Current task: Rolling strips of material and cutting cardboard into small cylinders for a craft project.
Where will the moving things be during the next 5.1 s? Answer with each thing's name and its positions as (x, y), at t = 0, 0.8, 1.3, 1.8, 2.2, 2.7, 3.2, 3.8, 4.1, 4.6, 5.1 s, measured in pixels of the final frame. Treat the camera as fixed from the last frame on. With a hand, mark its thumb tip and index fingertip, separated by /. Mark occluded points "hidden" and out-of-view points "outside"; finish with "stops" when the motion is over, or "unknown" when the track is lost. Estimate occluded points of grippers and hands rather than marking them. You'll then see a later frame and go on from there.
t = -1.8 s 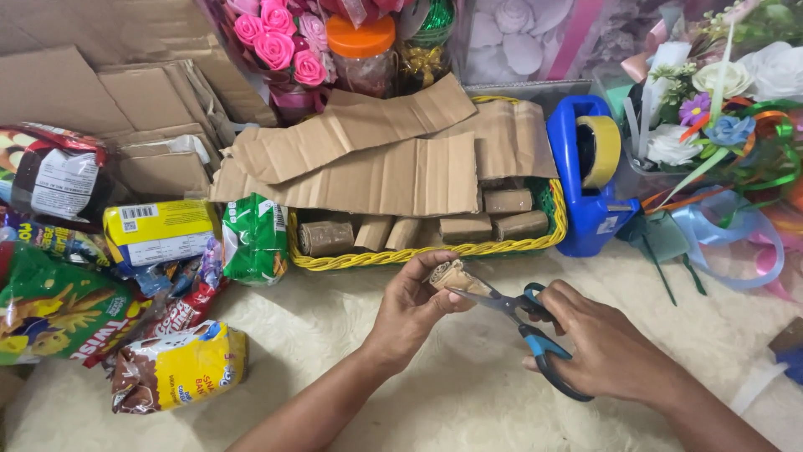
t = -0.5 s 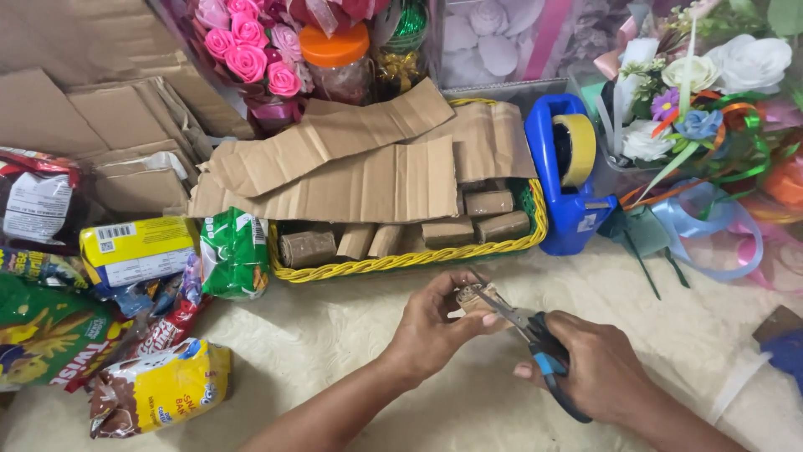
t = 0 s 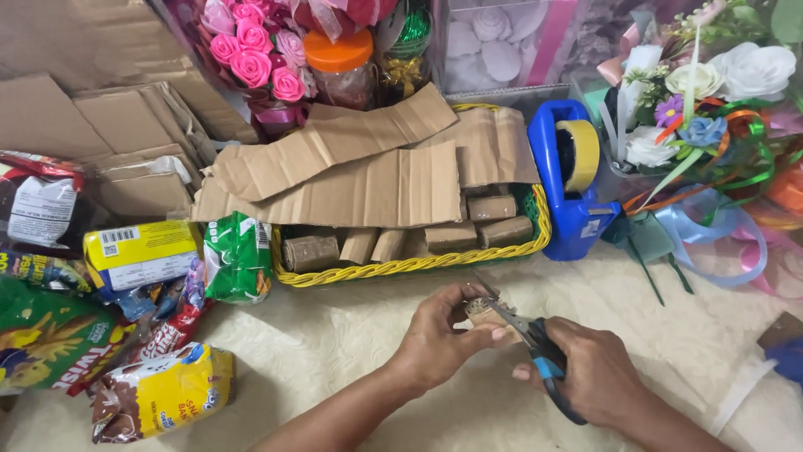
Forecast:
blue and black scissors: (529, 336) (511, 271) (476, 149) (454, 163) stops
small rolled cardboard cylinder: (489, 318) (453, 311) (453, 311) (446, 303) (454, 304) (473, 314) (467, 314) (469, 308) (471, 314) (472, 314) (466, 304)
left hand: (502, 333)/(490, 300) (463, 321)/(454, 291) (463, 320)/(454, 293) (453, 306)/(447, 282) (462, 315)/(454, 286) (459, 310)/(473, 270) (460, 310)/(472, 278) (451, 296)/(469, 290) (471, 322)/(478, 279) (468, 332)/(473, 261) (485, 330)/(469, 257)
right hand: (515, 369)/(539, 348) (499, 302)/(539, 264) (450, 173)/(510, 148) (457, 220)/(471, 202) (465, 323)/(460, 286) (475, 333)/(464, 304) (474, 332)/(450, 298) (485, 312)/(496, 316) (484, 330)/(479, 302) (481, 331)/(460, 300) (472, 323)/(465, 288)

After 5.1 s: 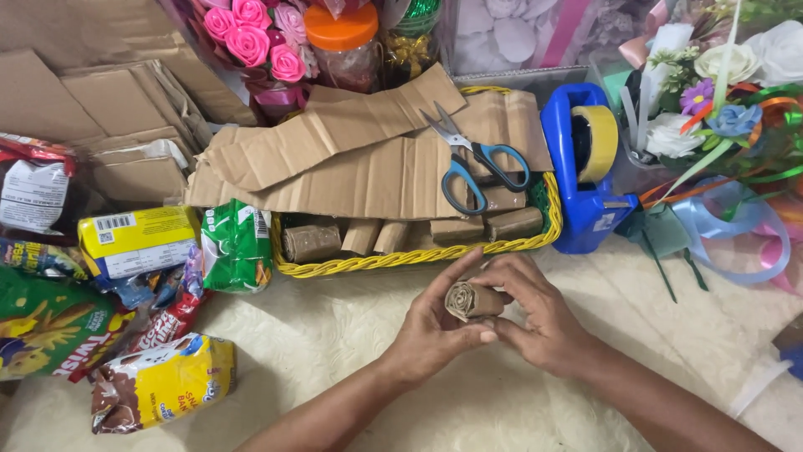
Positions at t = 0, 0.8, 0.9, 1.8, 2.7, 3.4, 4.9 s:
small rolled cardboard cylinder: (473, 300) (483, 341) (484, 344) (488, 330) (487, 327) (483, 317) (480, 316)
left hand: (493, 329)/(478, 251) (502, 344)/(492, 361) (503, 353)/(495, 367) (504, 350)/(491, 348) (496, 338)/(508, 325) (491, 331)/(500, 322) (490, 330)/(479, 337)
right hand: (478, 320)/(472, 284) (477, 363)/(462, 307) (476, 373)/(463, 315) (468, 368)/(458, 315) (483, 340)/(478, 304) (622, 187)/(631, 193) (607, 220)/(621, 249)

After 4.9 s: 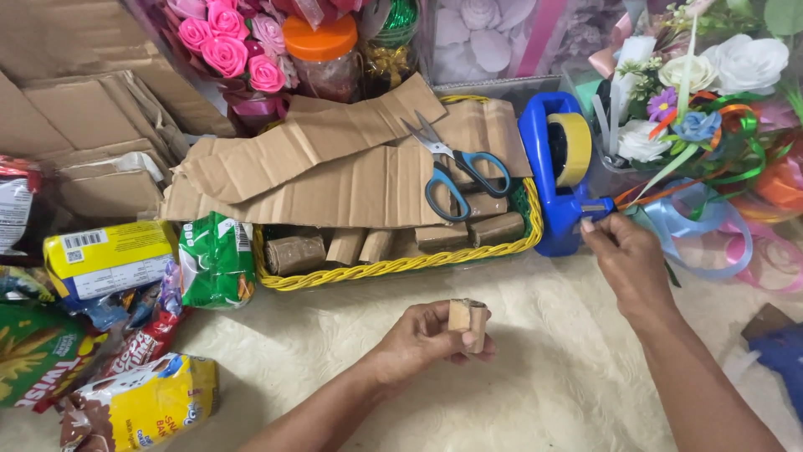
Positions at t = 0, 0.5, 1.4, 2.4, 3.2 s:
small rolled cardboard cylinder: (468, 321) (471, 324) (460, 315) (454, 307) (464, 304)
left hand: (478, 336)/(468, 343) (483, 340)/(466, 346) (466, 336)/(471, 314) (466, 304)/(460, 320) (461, 313)/(466, 292)
right hand: (585, 222)/(599, 250) (583, 234)/(590, 250) (480, 326)/(507, 335) (475, 315)/(490, 316) (484, 321)/(506, 322)

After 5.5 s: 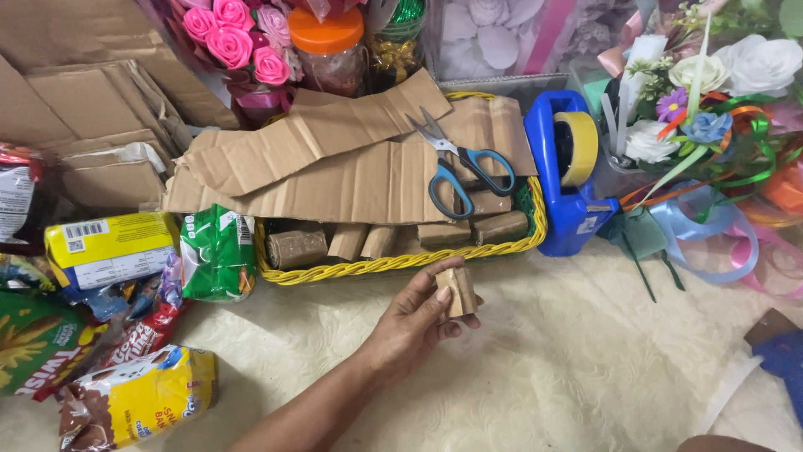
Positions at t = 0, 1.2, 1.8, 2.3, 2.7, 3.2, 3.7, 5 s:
small rolled cardboard cylinder: (455, 291) (453, 292) (455, 295) (455, 294) (458, 295) (453, 296) (456, 296) (467, 305)
left hand: (448, 291)/(462, 262) (448, 292)/(461, 263) (450, 293)/(463, 266) (450, 293)/(463, 266) (453, 294)/(466, 267) (449, 294)/(463, 267) (451, 294)/(465, 268) (463, 310)/(469, 278)
right hand: (676, 305)/(640, 269) (609, 191)/(610, 207) (597, 221)/(597, 233) (591, 221)/(596, 241) (593, 222)/(598, 241) (602, 223)/(603, 239) (590, 222)/(596, 247) (487, 331)/(505, 337)

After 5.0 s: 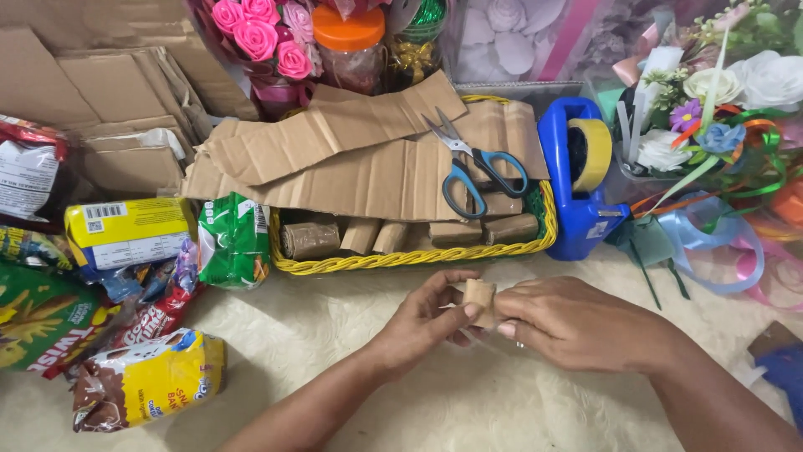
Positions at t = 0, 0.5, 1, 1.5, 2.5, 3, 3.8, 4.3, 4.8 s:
small rolled cardboard cylinder: (478, 303) (478, 301) (478, 299) (470, 295) (463, 284) (464, 285) (465, 282) (472, 298) (470, 306)
left hand: (474, 308)/(480, 277) (475, 303)/(482, 271) (472, 299)/(480, 269) (486, 311)/(475, 271) (470, 300)/(458, 261) (468, 299)/(458, 263) (467, 299)/(464, 253) (473, 318)/(492, 263) (482, 322)/(493, 298)
right hand: (498, 329)/(515, 336) (492, 316)/(496, 325) (493, 316)/(496, 325) (494, 317)/(493, 316) (474, 304)/(492, 302) (471, 305)/(495, 299) (481, 302)/(492, 301) (472, 327)/(474, 281) (473, 334)/(461, 299)

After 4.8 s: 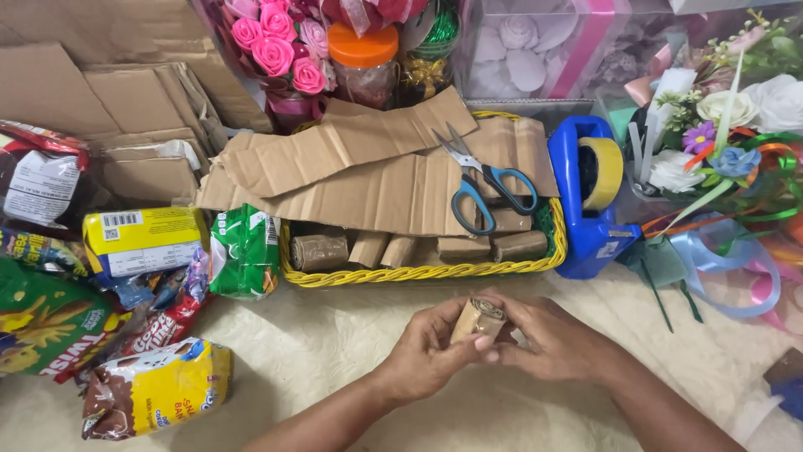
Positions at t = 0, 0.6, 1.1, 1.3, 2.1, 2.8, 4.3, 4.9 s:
blue and black scissors: (478, 171) (478, 171) (478, 171) (478, 171) (478, 171) (478, 171) (537, 268) (548, 264)
small rolled cardboard cylinder: (478, 323) (475, 323) (478, 331) (480, 329) (485, 321) (492, 315) (494, 311) (494, 308)
left hand: (490, 340)/(501, 316) (491, 354)/(468, 262) (492, 350)/(469, 258) (497, 351)/(471, 258) (491, 355)/(473, 259) (486, 348)/(483, 282) (494, 328)/(487, 296) (493, 327)/(490, 291)
right hand: (480, 351)/(469, 314) (477, 348)/(460, 281) (473, 356)/(463, 296) (483, 351)/(483, 313) (483, 335)/(484, 295) (532, 244)/(535, 214) (511, 317)/(498, 257) (522, 310)/(510, 251)

